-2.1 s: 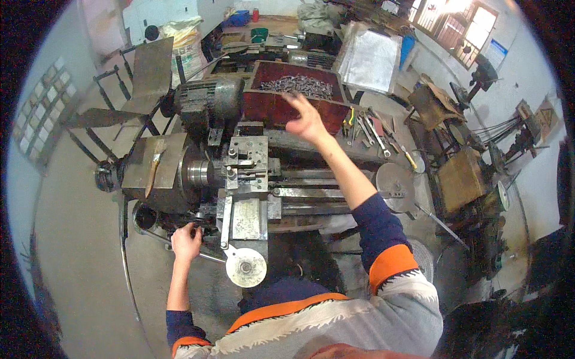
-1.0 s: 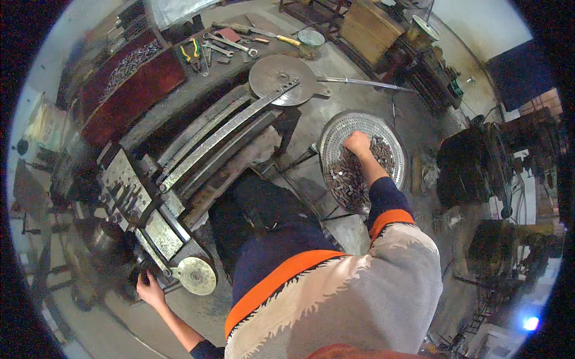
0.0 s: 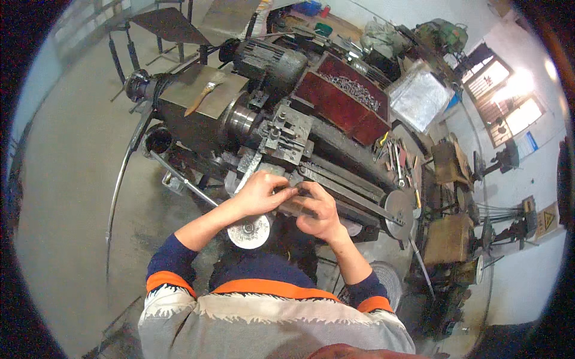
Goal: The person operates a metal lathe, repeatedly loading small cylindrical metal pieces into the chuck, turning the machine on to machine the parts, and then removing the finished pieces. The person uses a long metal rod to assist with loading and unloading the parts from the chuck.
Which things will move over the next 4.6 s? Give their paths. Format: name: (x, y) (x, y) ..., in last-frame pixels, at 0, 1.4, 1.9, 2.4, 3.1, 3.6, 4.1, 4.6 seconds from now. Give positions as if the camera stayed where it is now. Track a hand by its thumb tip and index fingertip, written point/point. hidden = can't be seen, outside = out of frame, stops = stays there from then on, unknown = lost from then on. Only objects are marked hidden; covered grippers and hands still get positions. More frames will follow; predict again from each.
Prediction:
long metal chuck lever rod: (120, 175) (119, 182) (90, 162) (101, 157) stops
steel carriage lever with gray disc: (423, 267) (423, 267) (423, 267) (423, 267) (424, 269) (413, 280) (401, 287) (400, 287)
small cylindrical metal piece: (294, 188) (257, 129) (263, 132) hidden hidden hidden hidden hidden
left hand: (293, 191)/(285, 190) (117, 209)/(111, 206) (78, 177)/(77, 176) (169, 181)/(166, 177) (149, 169)/(146, 168) (160, 145)/(157, 145) stops
right hand: (299, 218)/(295, 200) (265, 140)/(260, 131) (271, 138)/(266, 130) (293, 146)/(286, 129) (410, 246)/(417, 241) (407, 269)/(411, 268) (399, 273)/(402, 275) (397, 272)/(401, 273)

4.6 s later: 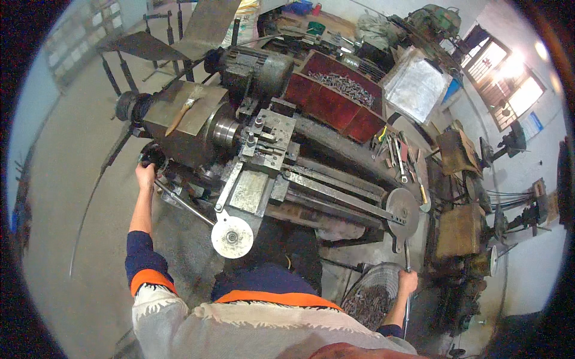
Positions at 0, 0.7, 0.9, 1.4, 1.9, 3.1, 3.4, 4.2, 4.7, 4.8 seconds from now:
long metal chuck lever rod: (100, 175) (100, 175) (100, 175) (100, 175) (100, 175) (100, 175) (94, 184) (104, 206) stops
chrome feed lever with white disc: (181, 199) (168, 237) (169, 235) (167, 236) (165, 248) (171, 246) stops
steel carriage lever with gray disc: (408, 289) (414, 284) (411, 285) (419, 277) (434, 261) (430, 265) stops
small cylindrical metal piece: hidden hidden hidden hidden hidden hidden (241, 133) (217, 145) (231, 159) (238, 145)
left hand: (151, 164)/(150, 161) (127, 228)/(126, 226) (126, 225)/(124, 222) (126, 226)/(126, 225) (123, 231)/(123, 234) (158, 190)/(155, 188) (88, 175)/(84, 173) (203, 145)/(215, 154) (223, 160)/(222, 165) (189, 158)/(188, 155)
right hand: (404, 272)/(409, 273) (410, 271)/(415, 275) (407, 273)/(411, 278) (415, 265)/(419, 268) (424, 254)/(432, 252) (351, 169)/(350, 154) (248, 138)/(245, 132) (239, 169)/(223, 152) (250, 171)/(240, 162) (253, 154)/(245, 146)

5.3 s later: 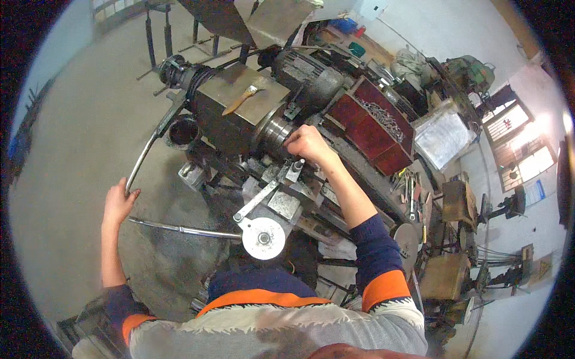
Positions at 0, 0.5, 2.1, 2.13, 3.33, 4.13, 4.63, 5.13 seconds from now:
long metal chuck lever rod: (137, 168) (112, 134) (123, 132) stops
chrome feed lever with white disc: (184, 230) (184, 230) (185, 229) (185, 230) (189, 217) (214, 185) (212, 185) (204, 181)
steel carriage lever with gray disc: hidden hidden (420, 304) (421, 304) (398, 310) (395, 310) (418, 297) (412, 307)
left hand: (134, 189)/(125, 188) (97, 148)/(97, 148) (138, 198)/(139, 199) (138, 199)/(140, 200) (139, 181)/(136, 178) (187, 133)/(183, 129) (187, 135)/(181, 129) (169, 147)/(169, 146)
right hand: (292, 148)/(289, 142) (295, 147)/(295, 144) (409, 290)/(414, 289) (409, 290)/(414, 290) (396, 297)/(401, 300) (392, 299)/(396, 304) (412, 286)/(416, 289) (399, 296)/(412, 292)

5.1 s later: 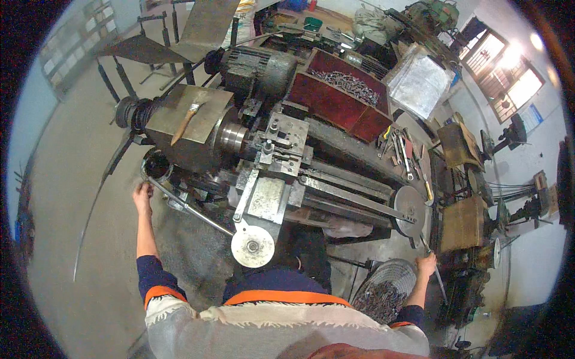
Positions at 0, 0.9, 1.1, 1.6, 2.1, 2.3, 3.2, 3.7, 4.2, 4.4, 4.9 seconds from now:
long metal chuck lever rod: (102, 181) (102, 181) (102, 181) (115, 203) (127, 207) (130, 194) stops
small cylindrical metal piece: hidden hidden hidden hidden (258, 143) (290, 164) hidden hidden hidden hidden hidden
small cylindrical metal piece: hidden hidden hidden hidden hidden hidden hidden hidden hidden (386, 276) (324, 206)
left hand: (152, 181)/(152, 180) (176, 202)/(171, 201) (138, 186)/(135, 179) (122, 214)/(110, 209) (136, 216)/(124, 211) (153, 200)/(146, 191) (212, 188)/(208, 185) (203, 184)/(199, 178) (204, 186)/(200, 181) (205, 185)/(202, 180) (287, 199)/(284, 192)
right hand: (420, 260)/(433, 253) (382, 181)/(387, 169) (305, 153)/(302, 137) (251, 152)/(255, 141) (273, 163)/(266, 149) (303, 196)/(290, 172) (350, 195)/(353, 176) (388, 287)/(391, 286) (376, 284)/(379, 284) (381, 280)/(385, 276) (333, 235)/(326, 213)

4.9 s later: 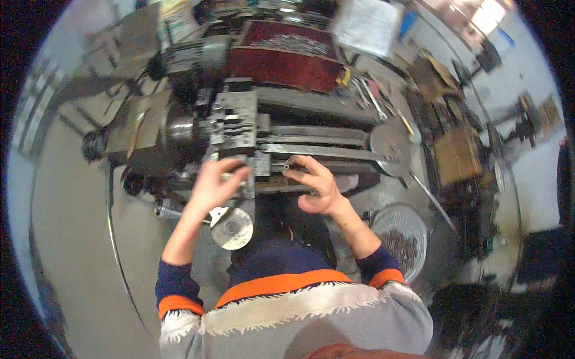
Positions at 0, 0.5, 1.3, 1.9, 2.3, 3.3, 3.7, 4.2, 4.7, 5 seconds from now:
long metal chuck lever rod: (111, 233) (111, 233) (114, 241) (115, 235) (89, 230) stops
steel carriage lever with gray disc: (436, 203) (436, 203) (436, 203) (436, 203) (436, 203) (436, 203) (435, 201) (423, 222) (422, 223) (431, 206)
small cylindrical metal piece: (287, 166) (248, 172) (205, 131) (207, 128) (211, 129) hidden hidden hidden hidden hidden
left hand: (245, 171)/(242, 165) (244, 175)/(244, 173) (121, 263)/(115, 263) (123, 264)/(118, 263) (85, 250)/(84, 250) (148, 213)/(145, 210) (133, 187)/(131, 191) (136, 187)/(134, 187) (135, 186)/(133, 186) (133, 194)/(133, 193)
right hand: (306, 194)/(290, 173) (267, 189)/(253, 181) (217, 135)/(212, 132) (220, 134)/(214, 129) (220, 133)/(215, 128) (405, 164)/(407, 154) (424, 197)/(429, 193) (415, 212)/(422, 212) (413, 212)/(419, 213) (422, 198)/(428, 200)

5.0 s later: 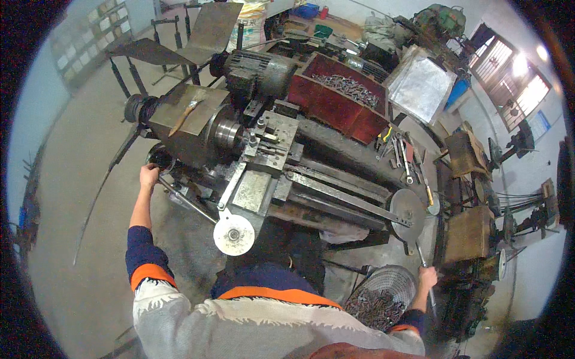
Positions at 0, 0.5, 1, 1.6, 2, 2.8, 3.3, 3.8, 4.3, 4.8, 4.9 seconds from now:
long metal chuck lever rod: (105, 178) (105, 178) (105, 178) (105, 178) (105, 178) (105, 178) (115, 190) (117, 198) stops
chrome feed lever with white disc: (182, 197) (174, 235) (175, 228) (175, 245) stops
steel carriage lever with gray disc: (428, 278) (419, 291) (416, 289) (439, 270) stops
small cylindrical metal piece: hidden hidden hidden hidden hidden hidden hidden (218, 140) (234, 162) (246, 137) (245, 140)
left hand: (157, 168)/(157, 167) (134, 228)/(135, 227) (135, 218)/(136, 219) (133, 242)/(134, 245) (169, 194)/(165, 190) (170, 194)/(168, 189) (116, 205)/(105, 207) (156, 167)/(160, 171) (232, 161)/(236, 168) (121, 200)/(117, 196) (121, 217)/(116, 215)
right hand: (422, 269)/(427, 273) (417, 279)/(420, 283) (414, 280)/(418, 284) (434, 261)/(438, 262) (399, 271)/(411, 267) (353, 174)/(356, 158) (246, 141)/(249, 136) (237, 163)/(221, 148) (240, 184)/(233, 169) (251, 143)/(249, 139) (250, 146)/(247, 141)

